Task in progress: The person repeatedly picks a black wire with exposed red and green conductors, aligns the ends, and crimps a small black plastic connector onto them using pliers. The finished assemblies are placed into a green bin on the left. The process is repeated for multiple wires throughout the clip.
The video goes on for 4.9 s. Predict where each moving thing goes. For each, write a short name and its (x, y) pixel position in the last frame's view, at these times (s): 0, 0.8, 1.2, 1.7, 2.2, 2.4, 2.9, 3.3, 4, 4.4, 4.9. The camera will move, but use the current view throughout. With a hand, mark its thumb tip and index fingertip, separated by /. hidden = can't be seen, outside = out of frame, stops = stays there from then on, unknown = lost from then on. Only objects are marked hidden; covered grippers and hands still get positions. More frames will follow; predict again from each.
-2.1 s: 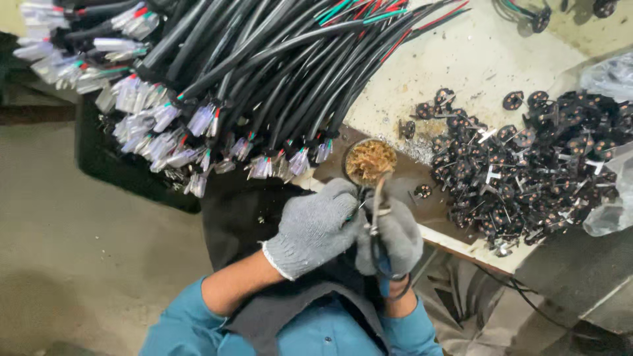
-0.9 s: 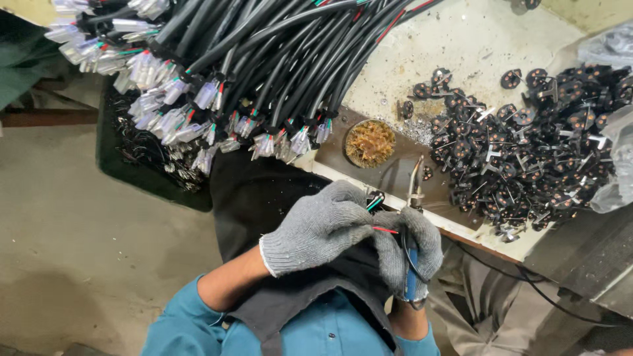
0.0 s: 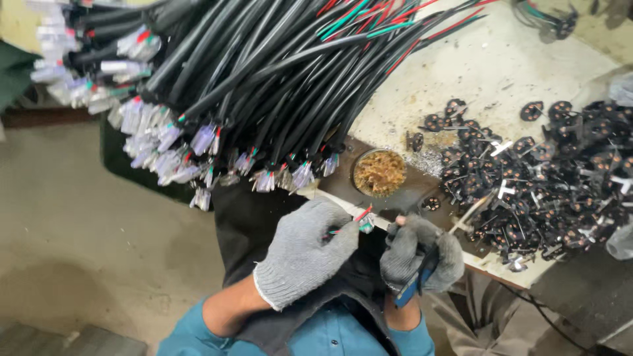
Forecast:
blue-handled soldering iron: (440, 245) (396, 236) (395, 240) (395, 240) (423, 264) (417, 262) (407, 265) (411, 265) (417, 263) (402, 265) (402, 266)
black cable with red and green wires: (356, 222) (360, 201) (365, 201) (357, 206) stops
left hand: (359, 228)/(349, 223) (373, 205)/(360, 205) (355, 214)/(353, 206) (361, 219)/(353, 207) (366, 222)/(353, 212) (368, 222)/(354, 212) (370, 221)/(352, 211) (373, 219)/(352, 209) (373, 224)/(349, 213) stops
right hand: (397, 216)/(405, 213) (364, 217)/(384, 208) (375, 210)/(384, 207) (375, 213)/(383, 213) (418, 254)/(417, 232) (417, 261)/(414, 237) (390, 249)/(395, 235) (406, 254)/(408, 231) (407, 256)/(404, 235) (392, 255)/(394, 240) (396, 256)/(396, 240)

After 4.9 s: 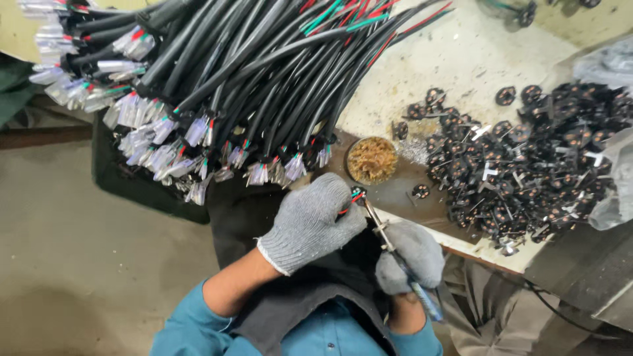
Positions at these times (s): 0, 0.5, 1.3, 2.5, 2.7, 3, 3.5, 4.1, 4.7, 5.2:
blue-handled soldering iron: (397, 257) (483, 305) (433, 220) (450, 212) (452, 185) (500, 237) (437, 245) (450, 243) (429, 239) (478, 270)
black cable with red and green wires: (350, 202) (351, 200) (338, 192) (337, 190) (337, 192) (339, 194) (341, 203) (339, 206) (338, 199) (339, 195)
small round black connector: (420, 191) (420, 191) (412, 192) (400, 192) stops
left hand: (363, 213)/(340, 208) (362, 208)/(345, 201) (351, 197)/(333, 196) (346, 191)/(331, 192) (347, 194)/(328, 194) (346, 196)/(329, 198) (348, 206)/(331, 207) (346, 203)/(337, 201) (347, 194)/(339, 191) (349, 194)/(336, 193)
right hand: (391, 247)/(390, 232) (475, 295)/(489, 273) (411, 196)/(440, 190) (451, 200)/(471, 174) (433, 167)/(433, 146) (488, 225)/(483, 195) (432, 229)/(428, 206) (428, 214)/(412, 211) (415, 217)/(408, 210) (479, 240)/(492, 244)

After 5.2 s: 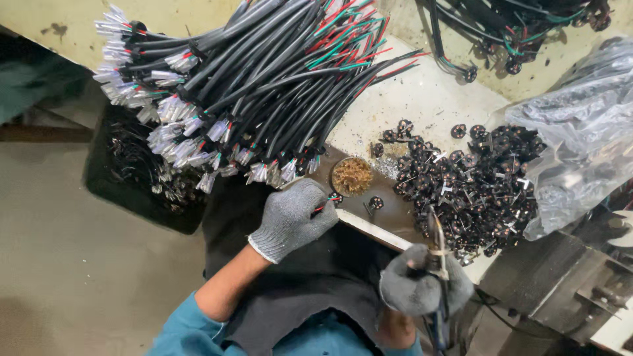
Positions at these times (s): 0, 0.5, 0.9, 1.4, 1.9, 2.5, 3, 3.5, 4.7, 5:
blue-handled soldering iron: (438, 277) (379, 233) (393, 225) (402, 233) (380, 227) (388, 221) (401, 241) (408, 238) (408, 242) (439, 255)
black cable with red and green wires: hidden hidden hidden hidden hidden hidden hidden hidden (319, 101) (345, 253)
left hand: (333, 204)/(322, 203) (332, 206)/(321, 206) (332, 208)/(321, 208) (332, 208)/(319, 205) (322, 211)/(318, 194) unknown
right hand: (440, 251)/(450, 255) (369, 220)/(379, 209) (382, 209)/(395, 203) (382, 216)/(392, 209) (376, 210)/(376, 198) (379, 210)/(386, 195) (397, 222)/(402, 209) (402, 224)/(421, 209) (407, 230)/(418, 217) (404, 269)/(438, 250)

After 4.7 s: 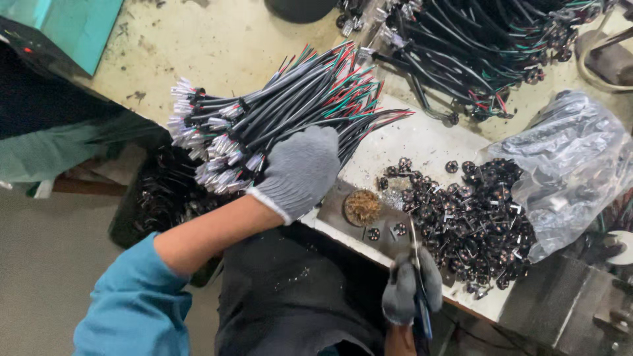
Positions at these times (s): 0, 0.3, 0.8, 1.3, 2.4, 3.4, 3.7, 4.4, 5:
blue-handled soldering iron: (418, 277) (446, 275) (406, 285) (409, 290) (402, 284) (403, 284) (398, 281) (401, 291) (405, 283)
black cable with red and green wires: (331, 148) (359, 278) (348, 288) (346, 282) (348, 289) (344, 290) (345, 292) (341, 279) (344, 293)
left hand: (328, 148)/(325, 146) (329, 274)/(343, 258) (326, 296)/(336, 284) (341, 285)/(345, 279) (358, 288)/(356, 284) (351, 283)/(357, 288) (354, 282)/(357, 293) (343, 268)/(349, 274) (359, 313)/(353, 314)
right hand: (416, 265)/(425, 252) (415, 291)/(444, 270) (374, 294)/(400, 267) (376, 286)/(406, 270) (367, 294)/(402, 265) (367, 286)/(404, 264) (362, 286)/(396, 261) (365, 288)/(407, 274) (368, 285)/(400, 257)

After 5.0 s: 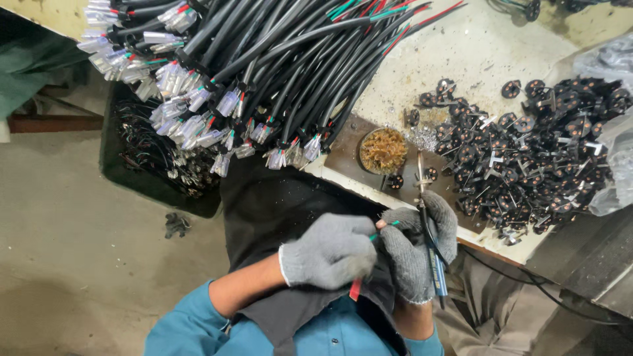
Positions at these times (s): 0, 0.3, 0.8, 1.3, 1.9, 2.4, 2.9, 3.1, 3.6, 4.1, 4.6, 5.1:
blue-handled soldering iron: (428, 227) (430, 225) (427, 225) (422, 221) (434, 250) (408, 252) (422, 248) (397, 251) (428, 251) (415, 255) (411, 255) (440, 237)
black cable with red and green wires: (358, 242) (349, 229) (347, 227) (320, 194) (339, 208) (341, 210) (341, 207) (341, 205) (342, 206) (342, 209) (341, 207) (339, 201)
small round black connector: (395, 182) (395, 182) (395, 182) (395, 184) (378, 184) stops
left hand: (378, 269)/(370, 270) (373, 231)/(370, 223) (374, 227)/(371, 220) (361, 176)/(351, 178) (376, 203)/(369, 196) (380, 204)/(370, 197) (382, 203)/(367, 199) (384, 200)/(367, 195) (384, 209)/(368, 203) (383, 210)/(368, 204) (379, 206)/(364, 204) (378, 198)/(365, 196)
right hand: (385, 230)/(424, 198) (389, 226)/(429, 200) (386, 227)/(423, 201) (400, 199)/(412, 192) (429, 253)/(429, 229) (395, 248)/(405, 231) (414, 243)/(417, 228) (392, 242)/(395, 233) (413, 250)/(415, 230) (403, 239)/(406, 231) (401, 238)/(405, 227) (420, 224)/(420, 213)

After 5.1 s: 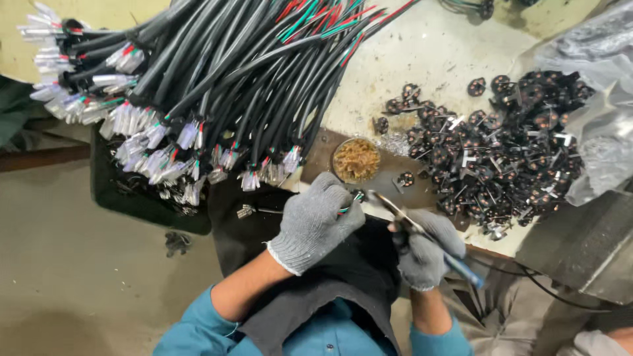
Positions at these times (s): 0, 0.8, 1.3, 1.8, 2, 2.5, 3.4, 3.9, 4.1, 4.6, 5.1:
blue-handled soldering iron: (427, 237) (418, 216) (471, 289) (430, 253) (440, 266) (389, 244) (409, 242) (407, 242) (419, 239) (454, 232) (453, 235)
black cable with red and green wires: (320, 212) (300, 208) (307, 207) (316, 212) (315, 215) (311, 217) (311, 212) stops
small round black connector: (358, 196) (331, 185) (337, 184) (353, 192) (351, 197) (348, 198) (351, 190) stops
left hand: (359, 205)/(346, 204) (334, 194)/(321, 198) (341, 194)/(328, 198) (353, 203)/(338, 203) (350, 209)/(338, 206) (352, 207)/(338, 203) (357, 205)/(342, 207) (359, 206)/(345, 205) (358, 204)/(344, 205) (355, 198)/(341, 203) (355, 199)/(341, 203)
right hand: (406, 226)/(405, 215) (394, 198)/(407, 188) (438, 271)/(449, 267) (407, 238)/(416, 234) (421, 263)/(422, 252) (376, 232)/(382, 220) (386, 227)/(381, 219) (390, 231)/(385, 217) (412, 233)/(408, 213) (509, 252)/(496, 224) (443, 222)/(475, 206)

